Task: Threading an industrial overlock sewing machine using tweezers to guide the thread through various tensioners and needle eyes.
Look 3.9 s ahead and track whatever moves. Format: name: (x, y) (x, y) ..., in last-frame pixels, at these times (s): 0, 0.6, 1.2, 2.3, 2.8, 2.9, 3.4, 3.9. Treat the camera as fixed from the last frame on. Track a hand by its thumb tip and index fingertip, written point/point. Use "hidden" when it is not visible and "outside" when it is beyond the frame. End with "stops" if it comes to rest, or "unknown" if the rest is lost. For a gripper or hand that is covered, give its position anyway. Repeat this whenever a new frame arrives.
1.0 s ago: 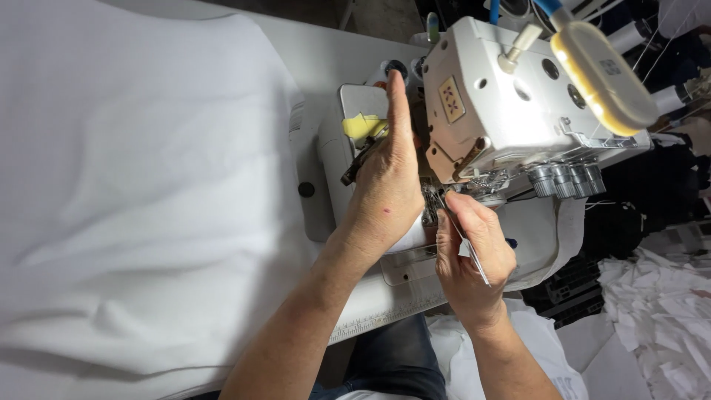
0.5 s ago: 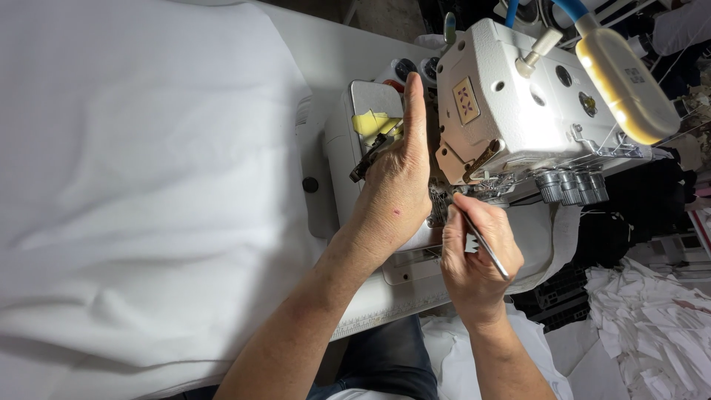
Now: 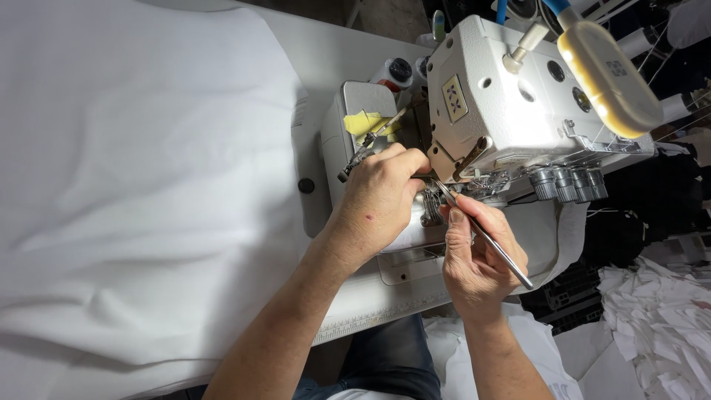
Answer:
metal tweezers: (482, 233) (486, 253) (511, 263) (474, 235) (496, 245) (488, 251) (488, 253) (496, 255)
left hand: (421, 184)/(425, 181) (423, 173)/(409, 110) (432, 178)/(426, 103) (407, 192)/(378, 117) (409, 175)/(386, 98) (412, 173)/(392, 97) (428, 170)/(407, 85) (434, 174)/(414, 88)
right hand: (454, 210)/(460, 200) (460, 225)/(468, 217) (481, 238)/(495, 231) (448, 205)/(450, 193) (466, 220)/(475, 210) (464, 224)/(473, 213) (464, 232)/(476, 216) (471, 233)/(482, 220)

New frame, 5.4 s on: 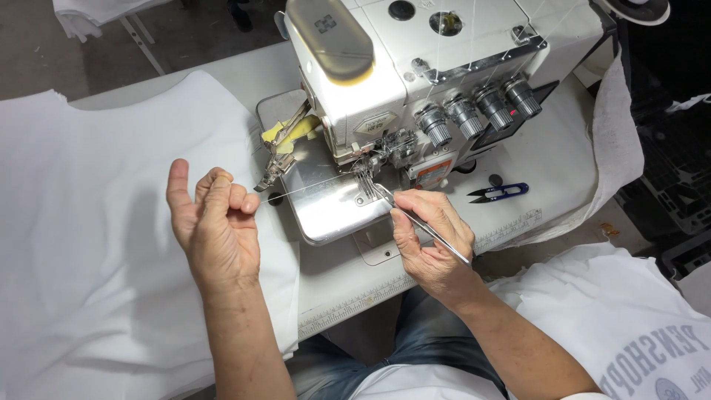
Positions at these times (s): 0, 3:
left hand: (224, 179)/(181, 161) (288, 170)/(283, 158)
right hand: (393, 210)/(397, 196) outside

